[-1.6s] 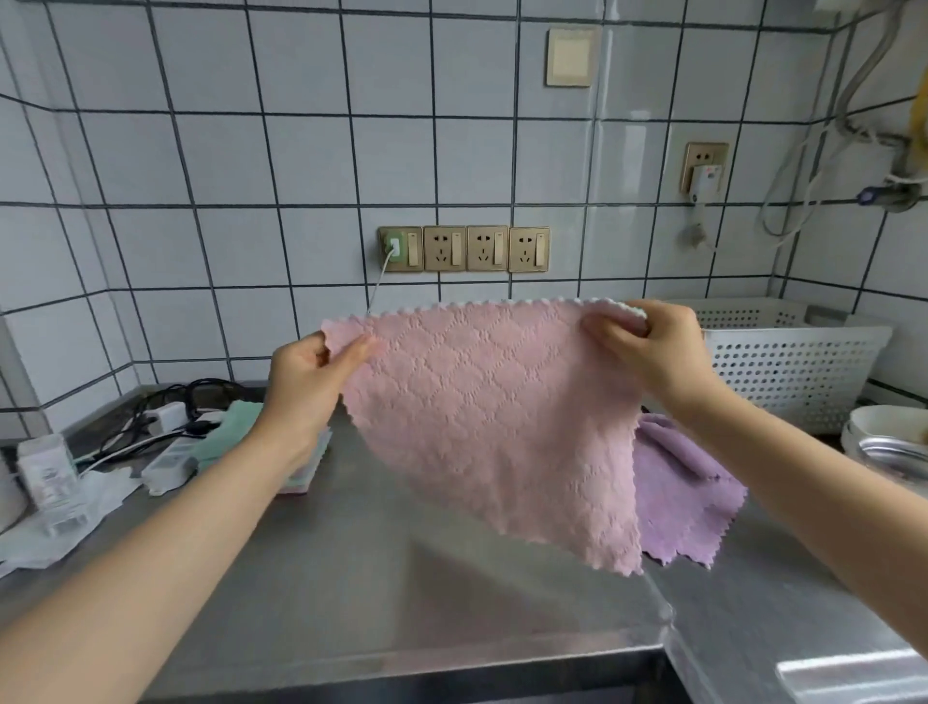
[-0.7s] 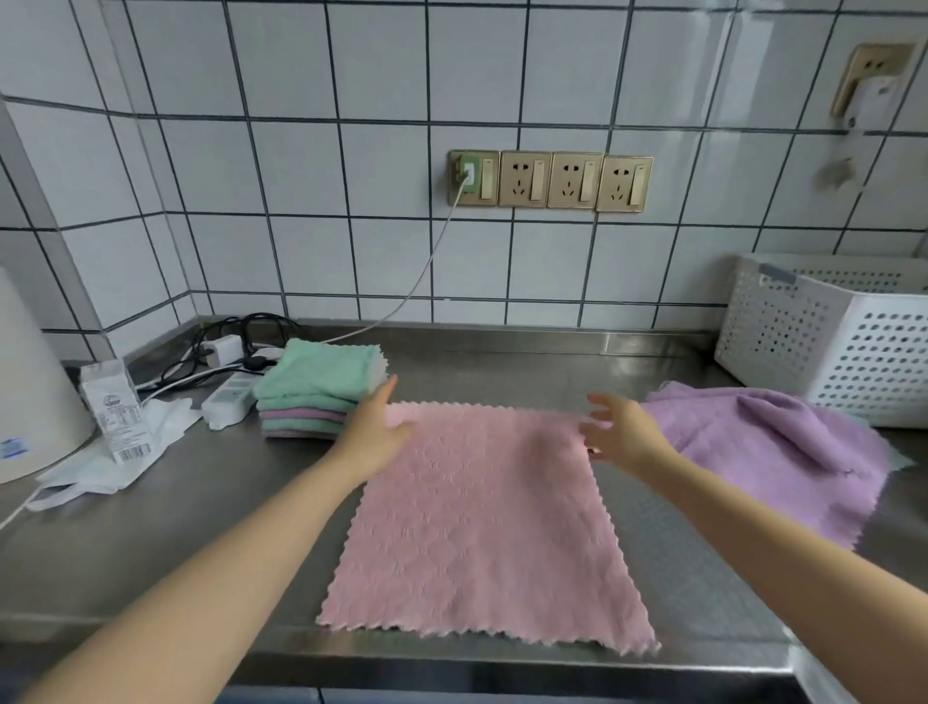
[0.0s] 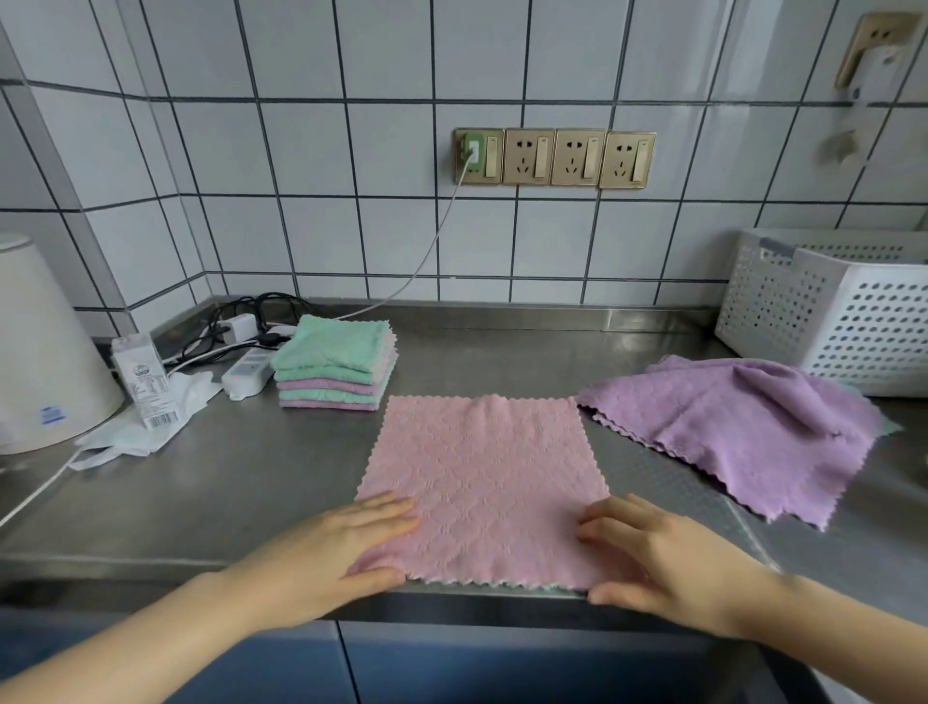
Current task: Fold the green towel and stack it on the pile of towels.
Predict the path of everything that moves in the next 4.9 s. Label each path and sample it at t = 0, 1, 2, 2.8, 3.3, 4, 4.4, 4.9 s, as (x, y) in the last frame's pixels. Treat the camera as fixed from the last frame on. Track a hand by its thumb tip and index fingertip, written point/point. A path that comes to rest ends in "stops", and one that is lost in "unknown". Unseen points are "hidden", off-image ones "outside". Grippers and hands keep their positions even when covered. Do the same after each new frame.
green and pink towel: (486, 486) (482, 482) (484, 465) (481, 460) (481, 460) (513, 525) (496, 543) (486, 474)
left hand: (404, 575)/(425, 509) (371, 525)/(369, 539) (378, 421)/(375, 430) (494, 525)/(495, 471) (431, 524)/(401, 467) (433, 555)/(512, 529) (422, 563)/(480, 533) (431, 470)/(419, 492)
right hand: (590, 594)/(575, 536) (616, 541)/(582, 525) (591, 430)/(595, 442) (529, 499)/(505, 484) (596, 505)/(589, 502) (613, 497)/(586, 476) (556, 561)/(533, 543) (524, 448)/(550, 469)

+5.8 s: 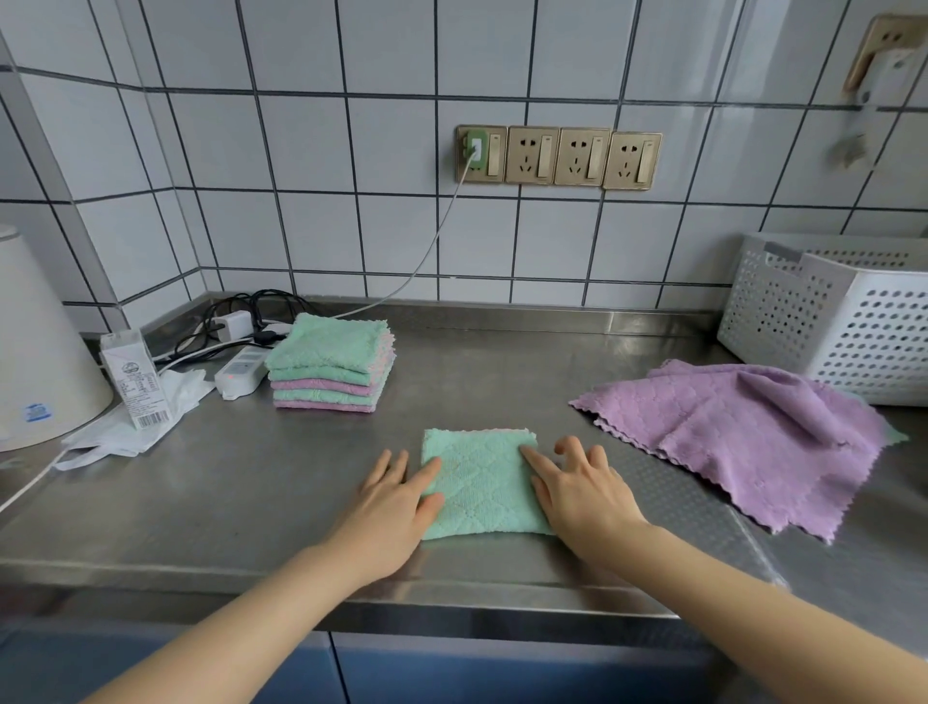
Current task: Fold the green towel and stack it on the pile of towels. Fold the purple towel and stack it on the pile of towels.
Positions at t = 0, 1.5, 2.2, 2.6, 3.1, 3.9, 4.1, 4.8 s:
green and pink towel: (483, 482) (333, 300) (326, 334) stops
purple and grey towel: (742, 431) (742, 431) (742, 431) (742, 431) (742, 431) (706, 409) (717, 390) (556, 375)
left hand: (439, 492)/(438, 452) (296, 294)/(287, 271) (288, 336)/(298, 335) (357, 344)/(368, 333) (620, 445)/(629, 435) (709, 434)/(693, 439) (666, 408)/(656, 408) (453, 312)/(447, 303)
right hand: (535, 474)/(527, 439) (381, 320)/(380, 281) (367, 343)/(364, 326) (460, 376)/(452, 359) (720, 478)/(726, 473) (744, 415)/(757, 419) (787, 329)/(775, 326) (750, 253)/(752, 287)

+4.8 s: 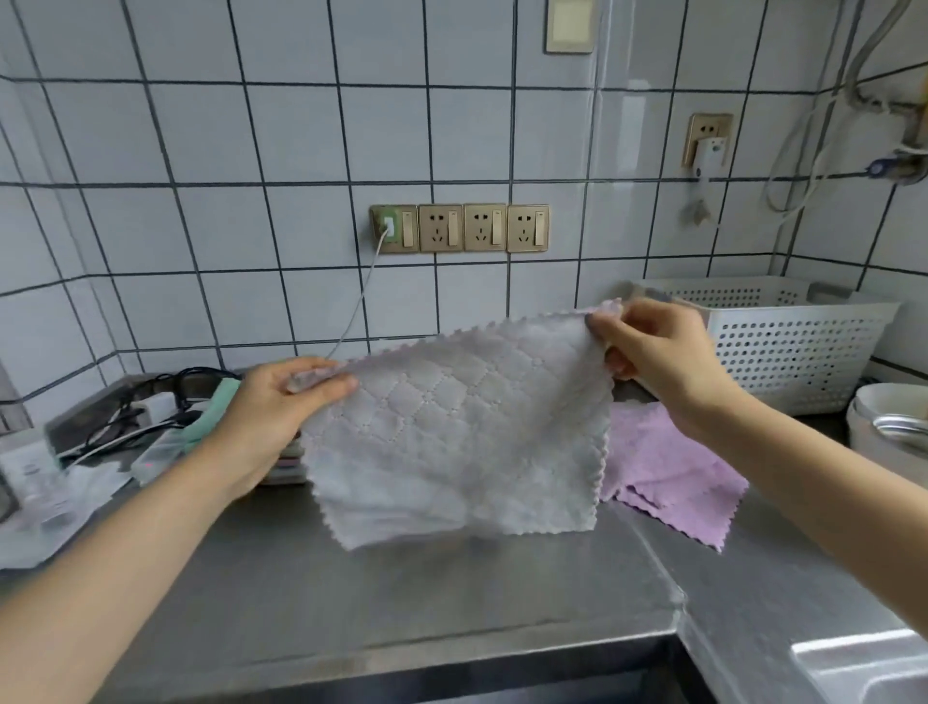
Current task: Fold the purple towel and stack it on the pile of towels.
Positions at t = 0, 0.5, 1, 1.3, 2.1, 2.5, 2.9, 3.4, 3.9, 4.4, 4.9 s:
purple and grey towel: (464, 428) (434, 576) (419, 577) (419, 577) (409, 580) (420, 541) (418, 539) (421, 538) (411, 541) (403, 546) (432, 607)
left hand: (356, 384)/(351, 376) (322, 479)/(307, 480) (384, 565)/(389, 514) outside/(388, 602) (277, 670)/(290, 648) (315, 520)/(288, 537) (308, 509)/(290, 529) (312, 515)/(301, 511) (387, 650)/(408, 574) (456, 617)/(458, 550) (391, 651)/(431, 592)
right hand: (594, 314)/(603, 340) (526, 431)/(534, 445) (509, 532)/(492, 522) (524, 657)/(505, 592) (564, 605)/(572, 624) (521, 492)/(532, 510) (520, 482)/(523, 503) (530, 486)/(532, 475) (503, 604)/(471, 584) (515, 590)/(518, 599) (509, 610)/(477, 556)

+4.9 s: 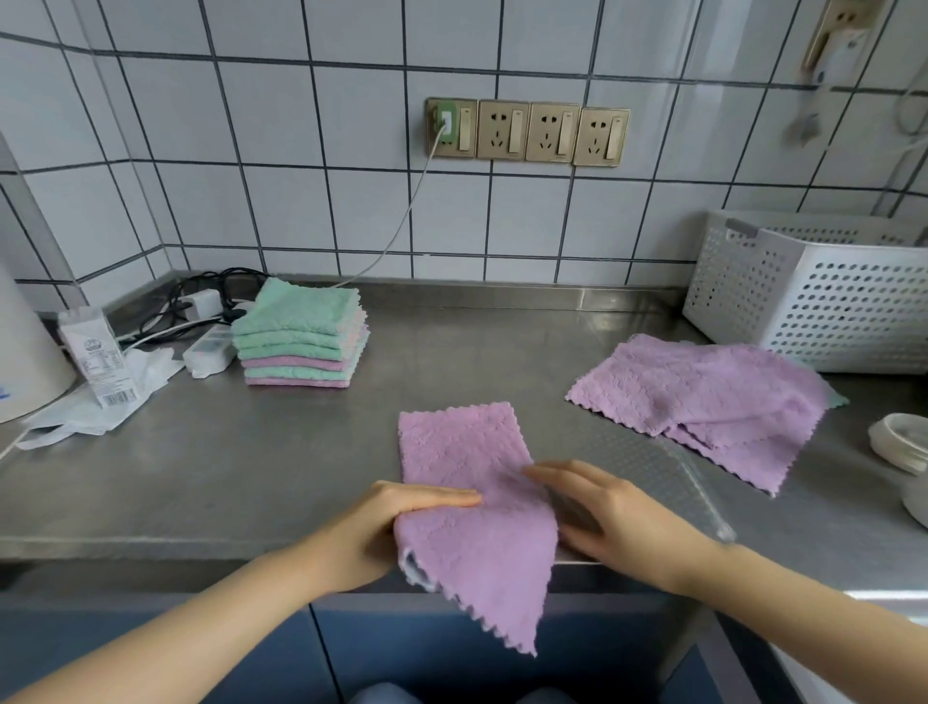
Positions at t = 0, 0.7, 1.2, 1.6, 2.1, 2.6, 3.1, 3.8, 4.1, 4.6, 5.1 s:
purple and grey towel: (478, 511) (467, 440) (461, 449) (459, 453) (455, 457) (460, 449) (380, 327) (295, 297) stops
left hand: (436, 545)/(478, 497) (416, 444)/(397, 473) (413, 445)/(397, 465) (417, 442)/(393, 422) (420, 467)/(410, 422) (422, 429)/(377, 405) (336, 320)/(334, 292) (261, 293)/(253, 270) (259, 302)/(269, 297) (371, 336)/(385, 326) (596, 413)/(605, 401)
right hand: (554, 523)/(525, 471) (508, 433)/(529, 456) (517, 423)/(526, 446) (524, 425)/(530, 418) (497, 472)/(506, 422) (499, 469)/(514, 428) (418, 351)/(428, 336) (329, 304)/(339, 274) (325, 307)/(336, 295) (456, 374)/(453, 366) (693, 422)/(694, 425)

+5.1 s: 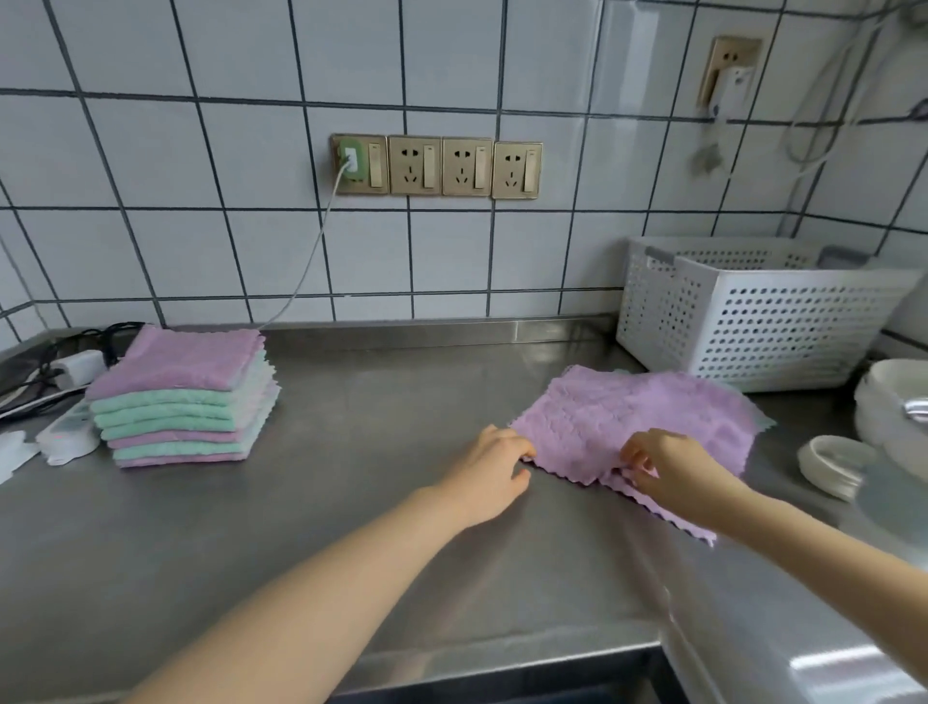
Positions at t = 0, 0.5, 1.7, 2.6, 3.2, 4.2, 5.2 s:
purple and grey towel: (631, 411) (627, 411) (517, 370) (371, 409) (398, 572) (373, 521) (377, 529)
left hand: (524, 467)/(535, 451) (581, 471)/(560, 455) (444, 218)/(465, 230) (78, 392)/(128, 337) (276, 452)/(257, 445) (305, 653)/(332, 542) (219, 617)/(273, 584)
right hand: (626, 468)/(627, 471) (619, 413)/(610, 422) (521, 362)/(548, 313) (520, 268)/(511, 290) (501, 428)/(505, 436) (447, 628)/(464, 574) (547, 594)/(534, 586)

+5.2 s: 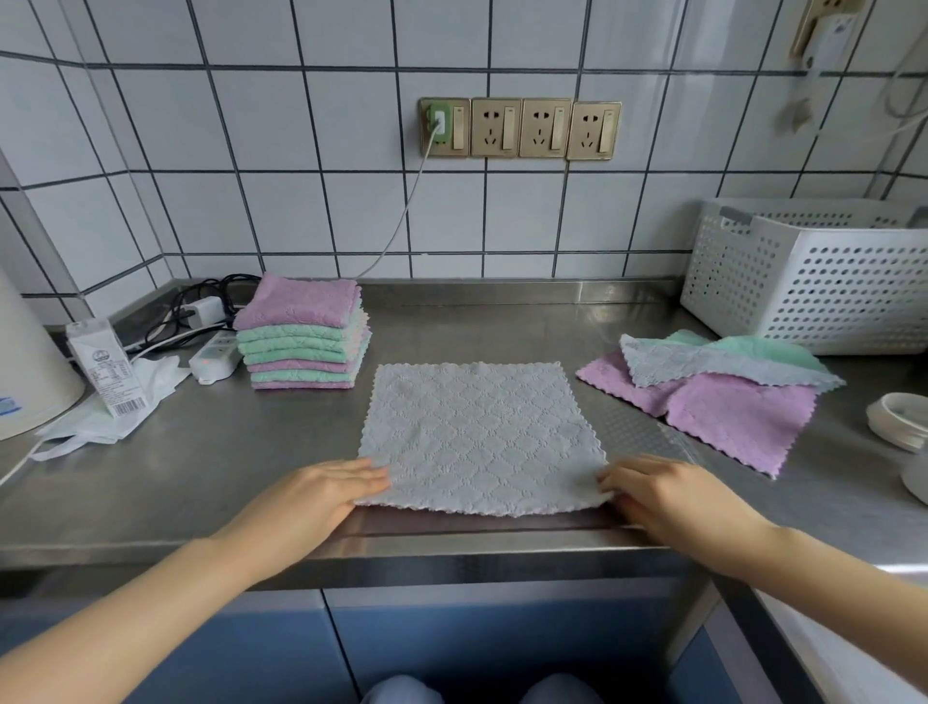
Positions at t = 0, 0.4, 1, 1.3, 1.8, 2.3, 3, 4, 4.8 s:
purple and grey towel: (478, 438) (481, 458) (476, 438) (475, 434) (477, 436) (477, 436) (521, 480) (488, 438) (488, 439)
left hand: (357, 495)/(396, 475) (364, 446)/(368, 450) (368, 400)/(358, 415) (369, 396)/(361, 408) (457, 455)/(464, 422) (432, 522)/(413, 456) (478, 500)/(539, 476) (441, 430)/(439, 440) (453, 447)/(439, 407)
right hand: (621, 501)/(610, 495) (619, 430)/(637, 452) (577, 389)/(583, 392) (576, 388)/(583, 390) (540, 439)/(536, 426) (599, 484)/(581, 474) (582, 476)/(574, 480) (525, 408)/(540, 426) (530, 408)/(547, 388)

